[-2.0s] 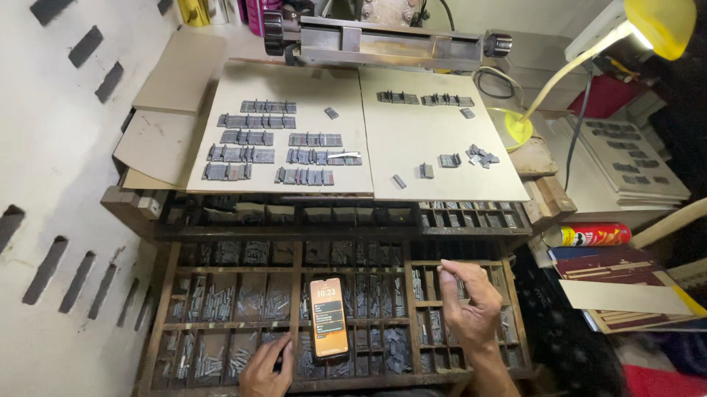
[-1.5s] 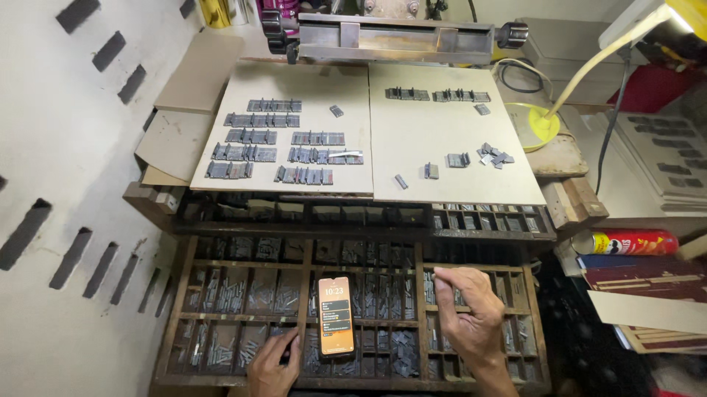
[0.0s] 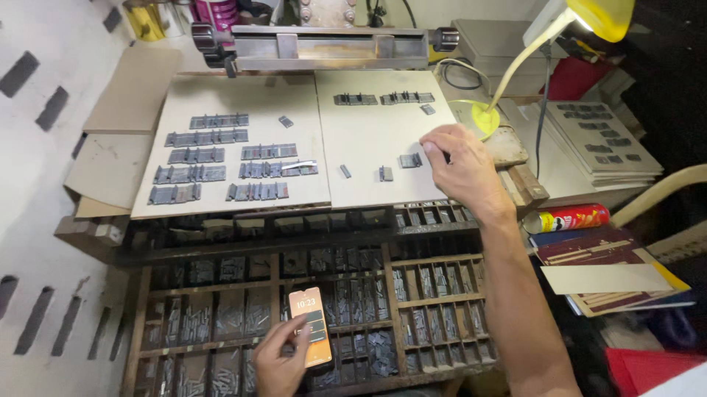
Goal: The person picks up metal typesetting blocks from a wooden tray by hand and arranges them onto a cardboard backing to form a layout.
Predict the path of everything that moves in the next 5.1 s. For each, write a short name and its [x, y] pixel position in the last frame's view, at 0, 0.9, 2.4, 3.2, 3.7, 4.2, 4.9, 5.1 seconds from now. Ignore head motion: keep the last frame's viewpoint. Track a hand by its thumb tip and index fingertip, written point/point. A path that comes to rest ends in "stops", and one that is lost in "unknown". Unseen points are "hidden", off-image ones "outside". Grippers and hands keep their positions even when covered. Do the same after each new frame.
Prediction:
left hand: [310, 332]/[305, 316] [355, 327]/[355, 312] [359, 318]/[363, 308] [283, 364]/[280, 358] [286, 362]/[285, 358] outside [321, 366]/[291, 309] [323, 353]/[297, 304]
right hand: [428, 144]/[420, 147] [466, 147]/[468, 128] [385, 313]/[383, 305] [411, 275]/[409, 277] [418, 287]/[413, 294] [362, 317]/[355, 310] [338, 332]/[330, 314] [341, 329]/[336, 331]

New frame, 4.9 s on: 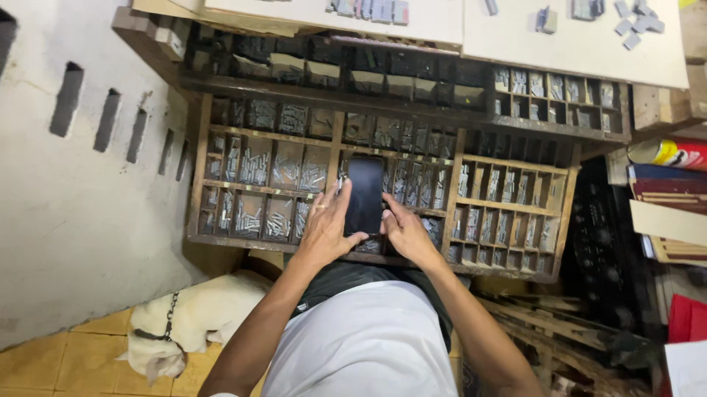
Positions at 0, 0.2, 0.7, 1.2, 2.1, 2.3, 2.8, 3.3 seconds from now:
pile of gray metal spacers: [637, 21] [637, 21] [637, 21] hidden hidden [586, 129] [488, 195] [426, 237]
left hand: [366, 238]/[347, 180] [370, 228]/[354, 176] [363, 217]/[348, 174] [505, 184]/[514, 167] [613, 83]/[619, 90] [596, 97]/[610, 104] [459, 203]/[452, 222] [382, 211]/[387, 207]
right hand: [387, 213]/[381, 195] [390, 211]/[384, 212] [628, 103]/[611, 139] [614, 27]/[594, 31] [624, 86]/[614, 93] [628, 116]/[622, 106] [477, 230]/[473, 226] [432, 243]/[432, 232]

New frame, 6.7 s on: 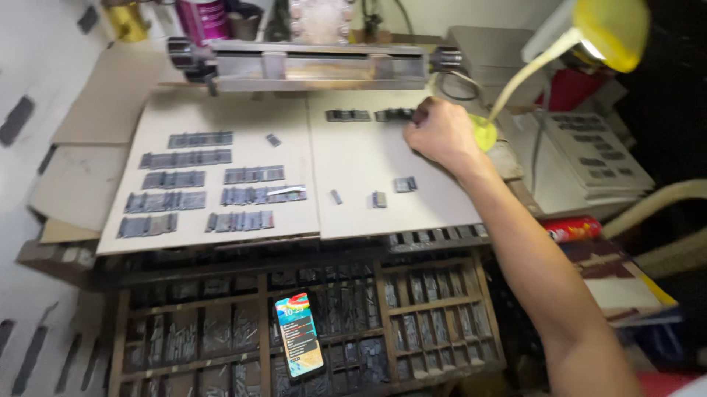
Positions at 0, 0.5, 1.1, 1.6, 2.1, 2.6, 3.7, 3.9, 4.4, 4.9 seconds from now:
wide group of metal type: [404, 184] [404, 184] [404, 184] [404, 184] [404, 184] [410, 183] [406, 200] [406, 200] [406, 200] [384, 200]
right hand: [408, 125]/[413, 122] [481, 153]/[477, 153] [436, 200]/[432, 191] [421, 176]/[415, 173] [416, 163]/[414, 168] [398, 182]/[408, 161] [424, 177]/[415, 167] [441, 193]/[428, 179] [425, 194]/[417, 176] [388, 192]/[381, 169]

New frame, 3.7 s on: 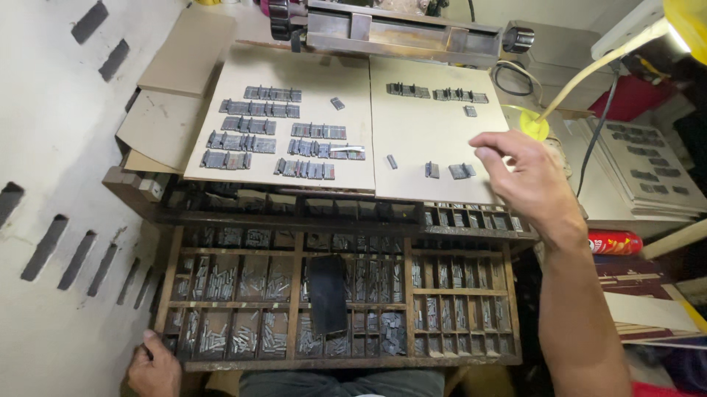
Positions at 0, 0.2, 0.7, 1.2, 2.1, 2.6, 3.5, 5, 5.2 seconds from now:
wide group of metal type: [462, 171] [462, 171] [462, 171] [439, 169] [446, 169] [450, 170] [448, 171] [465, 168] [467, 166]
left hand: [146, 331]/[167, 352] [143, 333]/[158, 352] [141, 332]/[162, 357] [142, 333]/[158, 351] [146, 332]/[160, 350] [148, 332]/[159, 345] [144, 333]/[166, 353] [152, 328]/[161, 343] [148, 330]/[156, 340]
right hand: [481, 153]/[471, 144] [494, 171]/[482, 158] [479, 169]/[473, 153] [444, 162]/[439, 141] [450, 167]/[443, 156] [443, 177]/[440, 170] [441, 159]/[438, 170] [461, 176]/[456, 165] [460, 174]/[458, 152]

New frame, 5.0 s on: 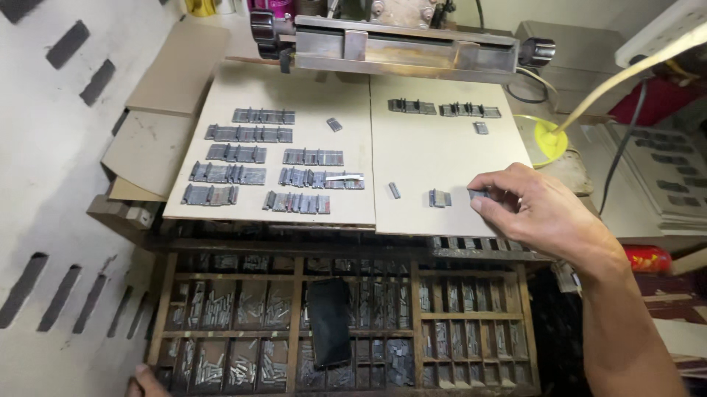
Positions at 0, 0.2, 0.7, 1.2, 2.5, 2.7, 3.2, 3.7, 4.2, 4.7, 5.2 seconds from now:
wide group of metal type: [478, 194] [481, 192] hidden hidden [443, 200] [441, 199] [458, 201] stops
thin gray metal spacer: [394, 191] [394, 191] [394, 191] [394, 191] [394, 191] [394, 191] [394, 191] [394, 191] [398, 188] [407, 197] [367, 136]
left hand: [152, 351]/[162, 365] [147, 354]/[156, 363] [238, 324]/[223, 313] [444, 262]/[403, 223] [437, 246]/[420, 209] [436, 244]/[421, 206] [432, 246]/[421, 204] [389, 257]/[379, 207] [349, 284]/[342, 252] [377, 284]/[383, 274] [356, 294]/[360, 283]
right hand: [475, 204]/[469, 189] [474, 202]/[471, 175] [452, 204]/[451, 211] [450, 181]/[445, 199] [453, 203]/[439, 183] [444, 205]/[427, 182] [466, 222]/[454, 172] [473, 190]/[462, 164] [405, 190]/[398, 185] [411, 199]/[411, 200] [370, 136]/[370, 138]

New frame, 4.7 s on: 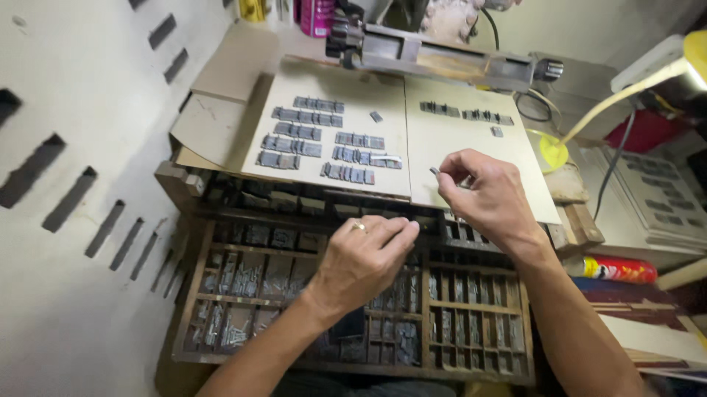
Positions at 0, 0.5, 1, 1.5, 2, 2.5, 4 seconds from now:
cream cardboard backing sheet: [470, 141] [470, 141] [470, 141] [470, 141] [470, 141] [470, 141] [632, 294]
wide group of metal type: [476, 183] [476, 183] [476, 183] [476, 183] [468, 165] [464, 142] [620, 276]
small group of metal type: [463, 179] [463, 179] [463, 179] [463, 179] [460, 163] [450, 140] [604, 265]
thin gray metal spacer: [435, 172] [396, 130] stops
left hand: [409, 237]/[414, 230] [388, 249]/[391, 241] [397, 230]/[410, 228] [453, 204]/[436, 197] [453, 164]/[437, 164] [441, 169]/[425, 163] [497, 358]/[510, 341]
right hand: [437, 176]/[437, 178] [398, 131]/[398, 133] [558, 183]/[555, 182] [492, 201]/[497, 188] [471, 172]/[468, 167] [502, 157]/[505, 149] outside/[699, 332]

